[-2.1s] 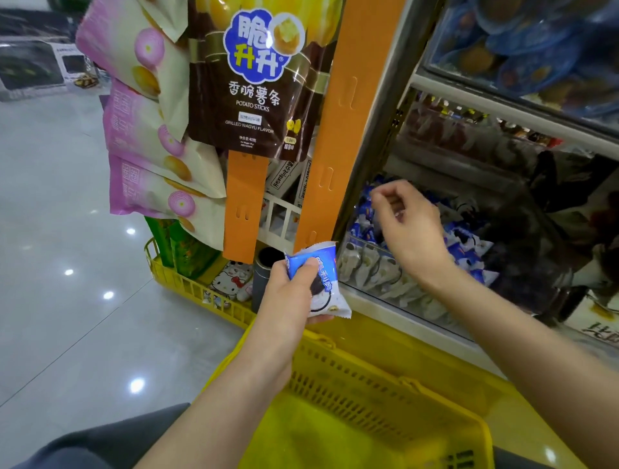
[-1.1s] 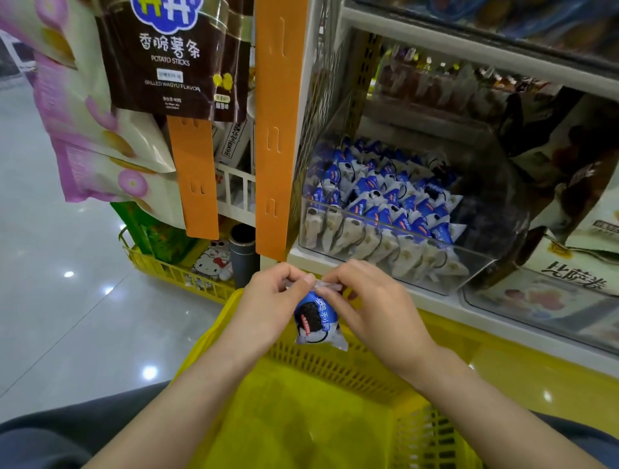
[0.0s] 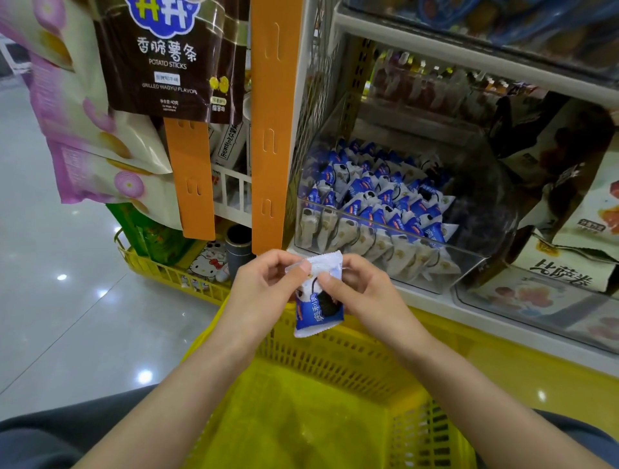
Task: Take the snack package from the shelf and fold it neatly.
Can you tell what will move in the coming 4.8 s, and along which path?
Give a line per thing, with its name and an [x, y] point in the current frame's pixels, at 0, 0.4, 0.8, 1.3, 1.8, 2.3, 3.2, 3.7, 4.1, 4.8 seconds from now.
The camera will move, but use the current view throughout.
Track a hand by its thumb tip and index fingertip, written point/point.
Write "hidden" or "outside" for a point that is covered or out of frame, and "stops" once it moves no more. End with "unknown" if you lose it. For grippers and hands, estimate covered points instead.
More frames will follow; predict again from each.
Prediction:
blue and white cookie packet: [318, 295] [314, 308] [311, 281] [308, 289] [309, 278] [311, 291] [310, 269] [307, 261] [313, 261] [271, 220]
left hand: [308, 262]/[312, 268] [311, 267]/[312, 273] [328, 285]/[318, 267] [319, 268]/[315, 251] [310, 261]/[320, 243] [311, 273]/[314, 252] [299, 260]/[311, 250] [275, 229]/[305, 238] [297, 237]/[319, 244] [274, 205]/[271, 193]
right hand: [317, 272]/[314, 265] [315, 276]/[318, 282] [331, 262]/[322, 270] [308, 284]/[311, 257] [303, 286]/[310, 259] [320, 279]/[304, 265] [312, 277]/[307, 267] [305, 279]/[315, 255] [304, 278]/[313, 243] [349, 184]/[358, 168]

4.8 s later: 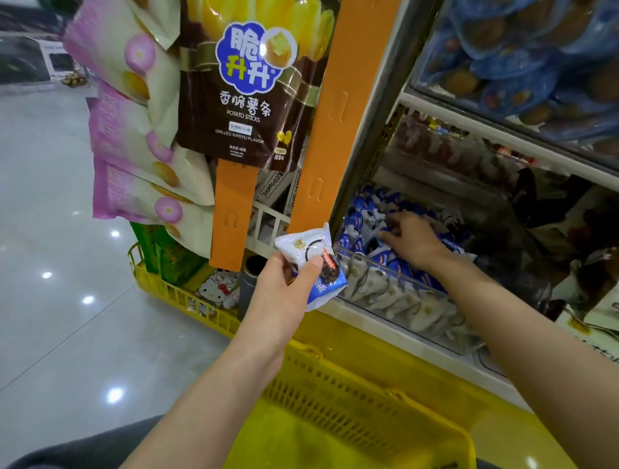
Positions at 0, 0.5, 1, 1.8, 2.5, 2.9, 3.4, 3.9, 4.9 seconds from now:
blue and white cookie packet: [313, 267] [322, 264] [344, 266] [368, 276] [404, 211] [378, 229] [367, 229] hidden hidden
blue and white cookie packet: hidden [392, 218] [374, 291] [328, 294] [325, 283] [318, 280] [312, 270] [332, 292] [368, 329]
left hand: [318, 253]/[316, 241] [331, 262]/[321, 248] [331, 258]/[342, 240] [350, 281]/[329, 261] [324, 261]/[321, 256] [316, 255]/[315, 250] [308, 246]/[308, 242] [332, 271]/[327, 258] [360, 331]/[351, 317]
right hand: [377, 232]/[385, 217] [401, 187]/[399, 188] [372, 239]/[372, 240] [369, 274]/[375, 256] [404, 215]/[417, 207] [377, 227]/[389, 210] [362, 230]/[375, 231] [362, 237]/[348, 243] [396, 320]/[395, 322]

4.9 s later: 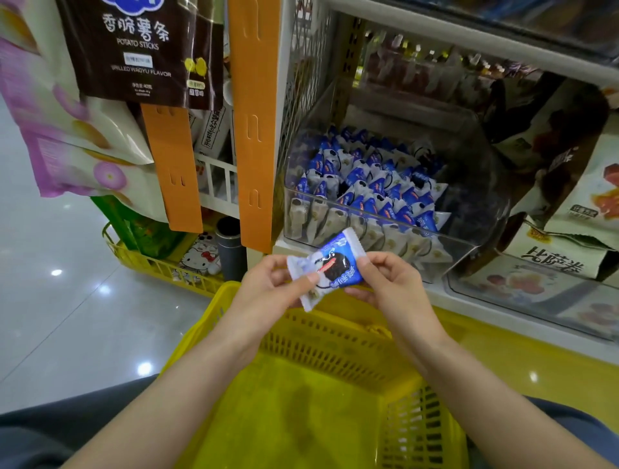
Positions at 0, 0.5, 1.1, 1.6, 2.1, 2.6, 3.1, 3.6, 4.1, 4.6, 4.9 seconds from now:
blue and white cookie packet: [328, 269] [315, 300] [334, 282] [306, 252] [324, 271] [321, 284] [324, 284] [311, 274] [324, 268] [317, 259] [377, 149]
left hand: [318, 271]/[310, 260] [308, 265]/[314, 273] [296, 259]/[303, 276] [297, 254]/[298, 238] [332, 282]/[319, 252] [312, 279]/[319, 257] [312, 278]/[317, 262] [312, 264]/[310, 254] [310, 250]/[322, 256] [306, 230]/[318, 236] [328, 183]/[338, 167]
right hand: [357, 256]/[355, 258] [310, 286]/[315, 271] [343, 259]/[344, 259] [318, 277]/[316, 255] [326, 269]/[322, 267] [312, 282]/[316, 262] [318, 277]/[318, 262] [308, 289]/[304, 247] [306, 290]/[332, 239] [322, 258]/[320, 244] [378, 145]/[385, 150]

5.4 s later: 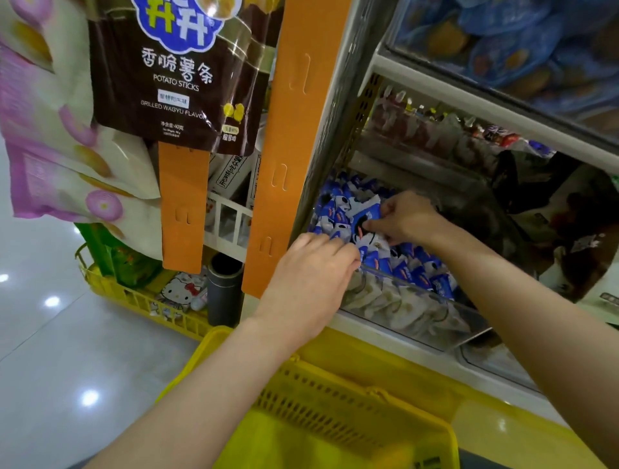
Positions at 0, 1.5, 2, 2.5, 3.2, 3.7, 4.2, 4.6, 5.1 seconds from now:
blue and white cookie packet: hidden hidden [424, 245] [339, 459] outside [337, 448] outside outside [366, 433]
left hand: [355, 258]/[353, 262] [355, 255]/[355, 259] [381, 276]/[389, 283] [347, 439]/[351, 431] [331, 428]/[342, 455] [342, 432]/[336, 432] [330, 419]/[330, 446] [350, 444]/[352, 465] [333, 418]/[335, 434]
right hand: [360, 223]/[379, 231] [377, 222]/[382, 230] [450, 235]/[451, 234] [360, 425]/[354, 430] [336, 448]/[339, 454] outside/[339, 445] outside/[327, 464] [347, 454]/[355, 461] [383, 422]/[382, 425]

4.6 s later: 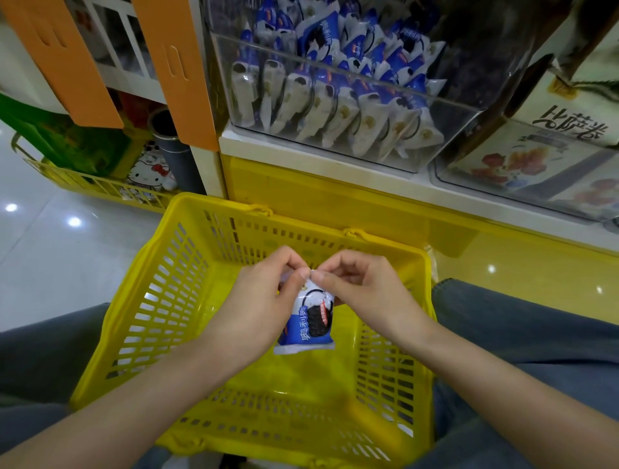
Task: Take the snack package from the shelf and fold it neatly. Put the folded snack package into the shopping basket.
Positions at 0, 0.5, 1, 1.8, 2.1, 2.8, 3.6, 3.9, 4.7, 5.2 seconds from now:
blue and white cookie packet: [308, 312] [324, 253] [305, 243] [328, 263] [321, 280] [329, 270] [333, 320] [333, 332] [341, 312] [382, 265]
left hand: [310, 265]/[309, 280] [293, 248]/[294, 258] [297, 244]/[307, 237] [313, 257]/[324, 229] [311, 260]/[302, 250] [317, 273]/[320, 248] [316, 311]/[319, 307] [314, 320]/[317, 324] [345, 313]/[345, 306] [374, 254]/[379, 229]
right hand: [308, 274]/[314, 277] [338, 241]/[337, 243] [317, 263]/[318, 253] [322, 268]/[332, 256] [311, 288]/[328, 277] [326, 273]/[334, 260] [319, 316]/[330, 308] [330, 327]/[334, 319] [328, 328]/[349, 299] [386, 257]/[383, 241]

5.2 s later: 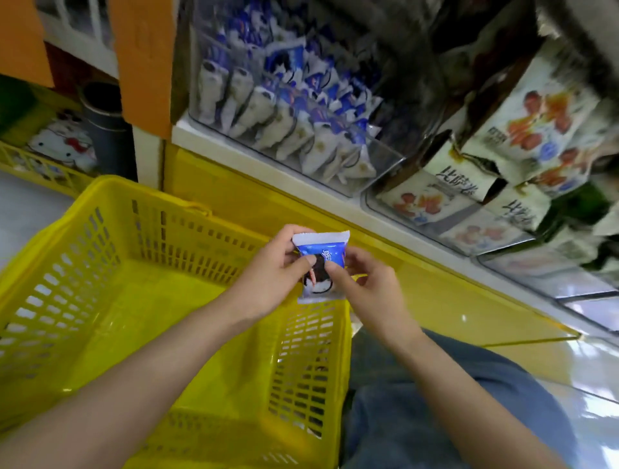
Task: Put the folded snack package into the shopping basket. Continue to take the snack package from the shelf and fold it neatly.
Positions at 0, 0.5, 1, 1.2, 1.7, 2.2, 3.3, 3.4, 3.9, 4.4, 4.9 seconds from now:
blue and white cookie packet: [321, 266] [376, 58] outside outside outside [383, 95] [384, 84] [374, 70] [327, 57] [310, 64] hidden
blue and white cookie packet: hidden hidden hidden hidden hidden [446, 101] [300, 183] [291, 164] [276, 139] [270, 144] [272, 160]
left hand: [315, 255]/[322, 233] [327, 88]/[320, 75] outside outside outside [362, 92]/[385, 95] [310, 178]/[303, 160] [301, 160]/[291, 137] [288, 135]/[272, 102] [283, 141]/[269, 109] [282, 156]/[272, 127]
right hand: [326, 259]/[324, 245] [379, 49]/[373, 68] outside/[318, 14] [351, 22]/[340, 47] [331, 62]/[334, 69] [473, 81]/[467, 84] [386, 62]/[386, 69] [379, 43]/[371, 50] [320, 53]/[332, 59] [296, 50]/[307, 65] [294, 54]/[309, 48]

